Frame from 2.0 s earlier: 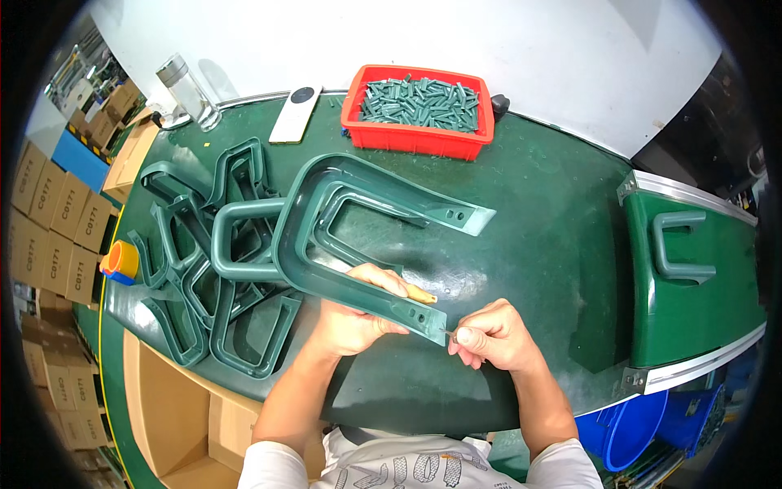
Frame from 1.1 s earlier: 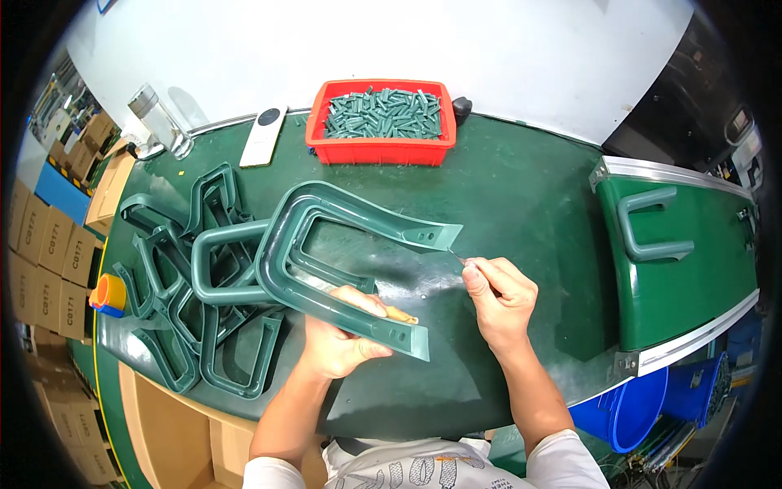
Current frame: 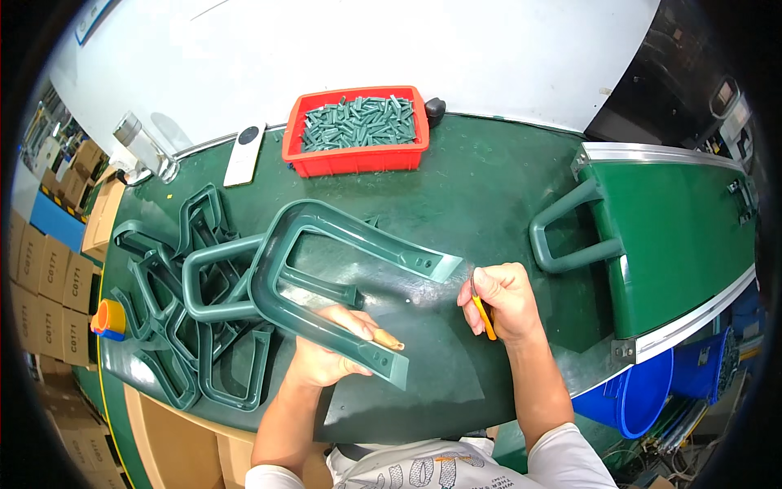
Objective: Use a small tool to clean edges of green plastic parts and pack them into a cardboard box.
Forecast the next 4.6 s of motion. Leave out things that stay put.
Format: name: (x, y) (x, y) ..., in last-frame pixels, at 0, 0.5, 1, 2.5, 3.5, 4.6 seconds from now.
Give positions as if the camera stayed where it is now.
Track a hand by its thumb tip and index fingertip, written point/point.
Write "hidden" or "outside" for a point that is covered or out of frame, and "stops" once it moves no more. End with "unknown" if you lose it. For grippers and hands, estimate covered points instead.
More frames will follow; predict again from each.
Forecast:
yellow utility knife: (481, 312) (481, 312) (451, 332) (397, 343) (367, 388) hidden
green U-shaped plastic handle: (269, 257) (269, 257) (259, 240) (250, 276) (164, 360) (263, 435)
left hand: (372, 377)/(365, 338) (371, 378)/(365, 338) (365, 336)/(350, 300) (266, 333)/(297, 307) (279, 434)/(254, 413) (241, 447)/(243, 447)
right hand: (477, 269)/(462, 302) (476, 270)/(462, 303) (460, 322)/(462, 336) (407, 355)/(395, 338) (373, 392)/(353, 378) (435, 302)/(436, 298)

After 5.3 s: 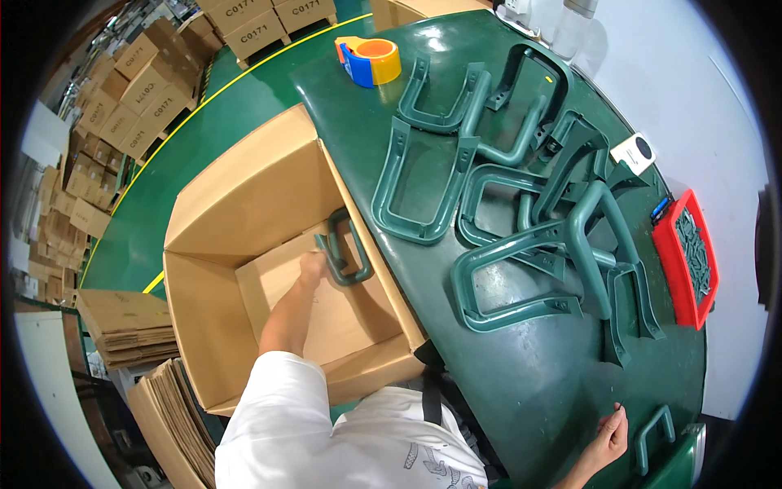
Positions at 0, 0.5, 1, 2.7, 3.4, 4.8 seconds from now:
yellow utility knife: hidden hidden (630, 446) (635, 424) (635, 392) (602, 428)
green U-shaped plastic handle: (345, 276) (351, 274) (358, 271) hidden hidden (392, 302)
green U-shaped plastic handle: (651, 422) (651, 422) (640, 425) (631, 408) (643, 375) (680, 383)
left hand: (324, 250)/(326, 258) (270, 226)/(271, 219) (349, 273)/(344, 286) (658, 349)/(657, 338) (634, 392)/(645, 386) (636, 355)/(659, 342)
right hand: (619, 411)/(612, 408) (641, 418)/(654, 420) (628, 439)/(643, 432) (638, 404)/(649, 386) (633, 370)/(622, 373) (642, 403)/(636, 380)

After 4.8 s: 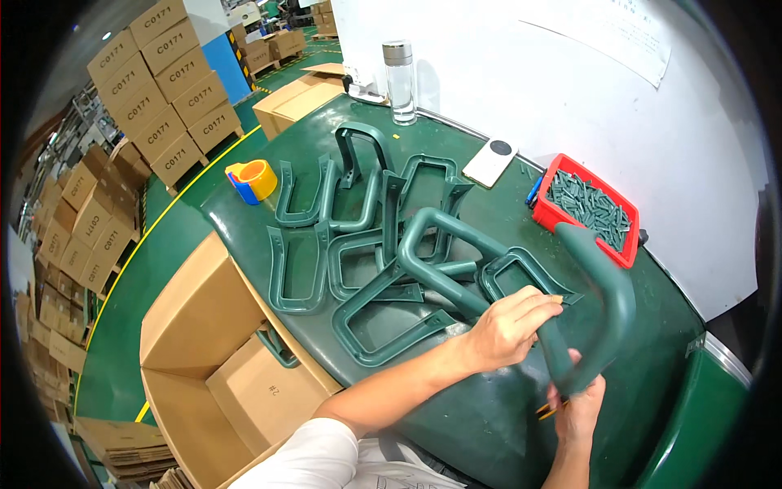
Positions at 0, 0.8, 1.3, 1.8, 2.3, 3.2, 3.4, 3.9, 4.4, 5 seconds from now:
yellow utility knife: (550, 408) (564, 373) (573, 373) (562, 383) (563, 381) (554, 390) (548, 396) (576, 390) (571, 380) (598, 360)
green U-shaped plastic handle: (615, 328) (528, 263) (526, 232) (509, 232) (516, 240) (520, 248) (524, 244) (519, 242) (522, 243) (536, 257)
left hand: (545, 331)/(558, 307) (543, 360)/(550, 334) (542, 363)/(547, 329) (538, 367)/(544, 327) (538, 372)/(545, 334) (536, 383)/(547, 348) (538, 380)/(549, 344) (541, 362)/(544, 326) (543, 364)/(547, 331) (537, 389)/(543, 354)
right hand: (580, 368)/(568, 350) (559, 374)/(566, 372) (570, 374)/(574, 373) (560, 385)/(559, 383) (560, 382)/(562, 381) (564, 388)/(547, 405) (557, 395)/(543, 410) (560, 390)/(569, 380) (565, 382)/(577, 375) (598, 363)/(598, 361)

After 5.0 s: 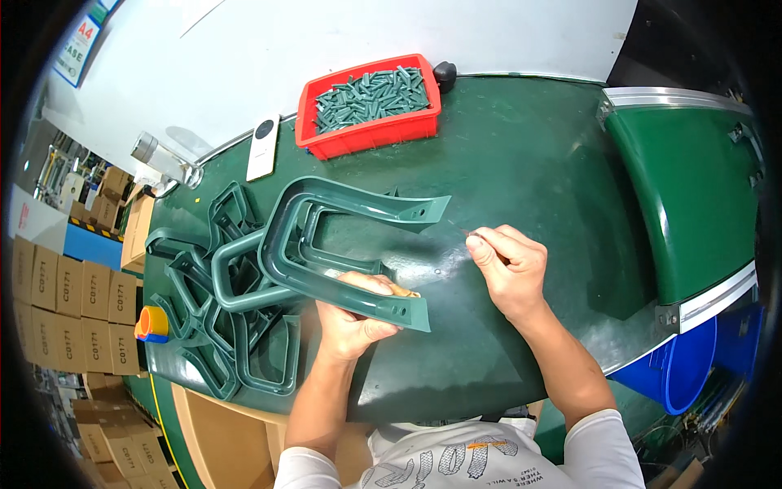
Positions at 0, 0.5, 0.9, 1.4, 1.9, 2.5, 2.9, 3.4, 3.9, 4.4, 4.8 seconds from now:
yellow utility knife: (469, 235) (465, 238) (478, 226) (510, 277) (508, 279) (456, 273) (513, 253) (530, 233) (506, 251) (429, 249) (547, 310)
green U-shaped plastic handle: (275, 227) (276, 229) (281, 231) (282, 229) (283, 226) (304, 217) (327, 273) (243, 444) (271, 427) (260, 428) (260, 428)
green U-shaped plastic handle: (307, 231) (307, 231) (307, 231) (307, 231) (307, 231) (307, 231) (307, 231) (307, 231) (307, 231) (281, 254) (296, 365)
left hand: (395, 331)/(382, 288) (399, 337)/(386, 293) (399, 350)/(388, 302) unknown
right hand: (469, 238)/(472, 235) (463, 243)/(468, 237) (477, 231)/(479, 227) (496, 223)/(483, 256) (491, 232)/(483, 268) (466, 266)/(469, 288) (503, 210)/(489, 209) (514, 194)/(502, 190) (486, 216)/(482, 204) (401, 259)/(402, 240) (492, 343)/(513, 323)

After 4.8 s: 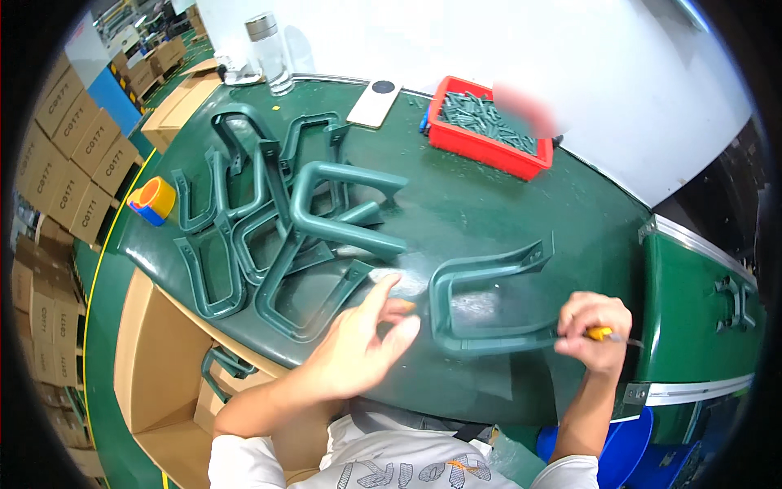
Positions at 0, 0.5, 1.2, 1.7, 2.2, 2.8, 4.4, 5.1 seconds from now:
yellow utility knife: (601, 334) (568, 311) (521, 284) (498, 310) (572, 208) (515, 307) (503, 286) (504, 284)
green U-shaped plastic handle: (439, 308) (517, 294) (497, 291) (478, 266) (484, 274) (498, 278) (467, 175) (474, 184)
left hand: (407, 319)/(399, 283) (479, 234)/(475, 239) (465, 265)/(456, 259) (468, 266)/(450, 254) (441, 230)/(439, 225) (457, 252)/(464, 225) (474, 271)/(460, 255) (475, 279)/(468, 263)
right hand: (554, 349)/(573, 338) (543, 298)/(559, 262) (503, 260)/(500, 251) (478, 288)/(471, 295) (552, 189)/(559, 174) (500, 284)/(477, 288) (498, 286)/(507, 285) (500, 286)/(509, 284)

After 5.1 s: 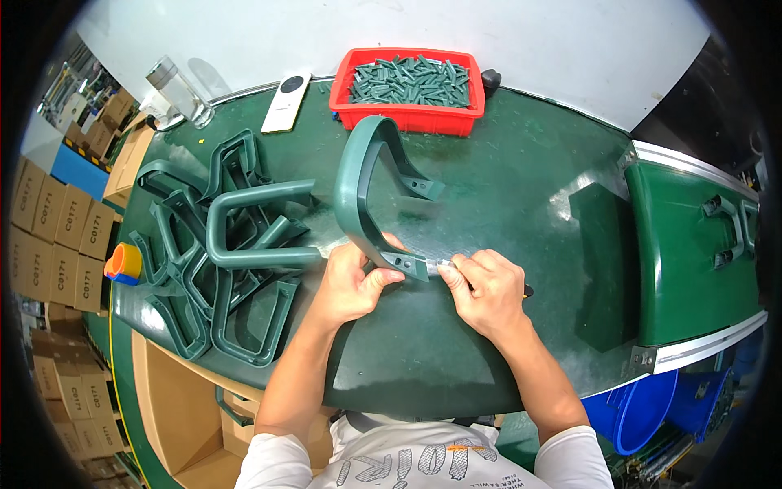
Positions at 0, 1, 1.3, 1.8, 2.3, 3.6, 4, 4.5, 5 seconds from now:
yellow utility knife: (448, 265) (445, 282) (449, 275) (446, 287) (427, 326) (479, 236) (483, 232) (493, 226) (516, 277)
green U-shaped plastic handle: (353, 175) (266, 189) (275, 190) (288, 189) (283, 187) (304, 186) (315, 189) (321, 195) (343, 170)
left hand: (406, 272)/(398, 253) (390, 288)/(376, 242) (393, 292)/(383, 252) (399, 301)/(394, 258) (393, 285)/(384, 246) (401, 279)/(389, 248) (406, 307)/(399, 264) (407, 328)/(405, 279) (395, 319)/(390, 268)
right hand: (444, 269)/(457, 264) (440, 285)/(445, 281) (443, 279)/(449, 273) (450, 280)/(451, 301) (429, 318)/(439, 325) (478, 243)/(487, 235) (482, 238)/(484, 232) (494, 229)/(496, 225) (516, 228)/(502, 263)

